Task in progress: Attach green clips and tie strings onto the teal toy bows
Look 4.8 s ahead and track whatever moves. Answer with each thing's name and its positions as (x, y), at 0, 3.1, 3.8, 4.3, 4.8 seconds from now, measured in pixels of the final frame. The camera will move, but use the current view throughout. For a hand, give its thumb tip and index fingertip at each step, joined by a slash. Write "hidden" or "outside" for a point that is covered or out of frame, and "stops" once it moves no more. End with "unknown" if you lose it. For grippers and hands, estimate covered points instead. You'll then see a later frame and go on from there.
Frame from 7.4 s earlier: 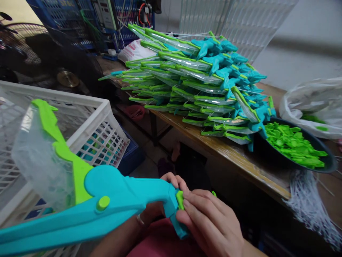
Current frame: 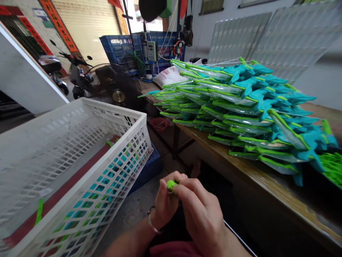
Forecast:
teal and green toy bow: (174, 196) (172, 181) (178, 206) (183, 229) (193, 228)
white string: (238, 237) hidden hidden (183, 195) (192, 192)
left hand: (163, 177)/(181, 191) (181, 181)/(184, 184) unknown

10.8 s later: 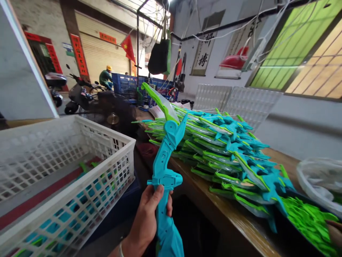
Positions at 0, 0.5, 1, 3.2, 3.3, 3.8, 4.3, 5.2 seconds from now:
teal and green toy bow: (163, 180) (164, 196) (162, 203) (160, 211) (165, 223) outside outside outside
small green clip: hidden hidden hidden hidden (291, 214) outside outside outside
left hand: (163, 184)/(168, 191) (166, 202)/(166, 206) (164, 214)/(166, 218) (160, 197)/(159, 208) (164, 209)/(163, 215) outside outside outside

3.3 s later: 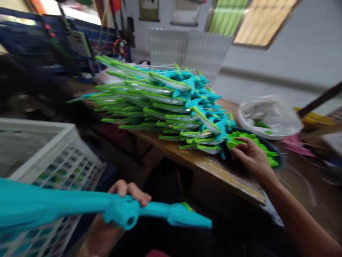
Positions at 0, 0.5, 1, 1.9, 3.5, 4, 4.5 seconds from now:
teal and green toy bow: (122, 211) outside outside outside (139, 251) (135, 231) (131, 213)
small green clip: (233, 145) outside outside outside (147, 238) hidden hidden
left hand: (115, 199)/(120, 202) outside outside outside/(135, 250) (149, 244)/(148, 244) unknown
right hand: (230, 148)/(230, 142) outside outside outside outside (233, 185)/(232, 188) (268, 183)/(273, 196)

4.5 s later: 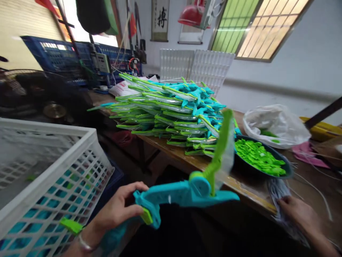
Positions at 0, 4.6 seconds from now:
teal and green toy bow: (145, 204) (147, 237)
white string: (278, 199) (164, 199)
left hand: (141, 210)/(145, 192) (90, 201)/(109, 201)
right hand: (276, 191)/(282, 204) (149, 178)/(148, 187)

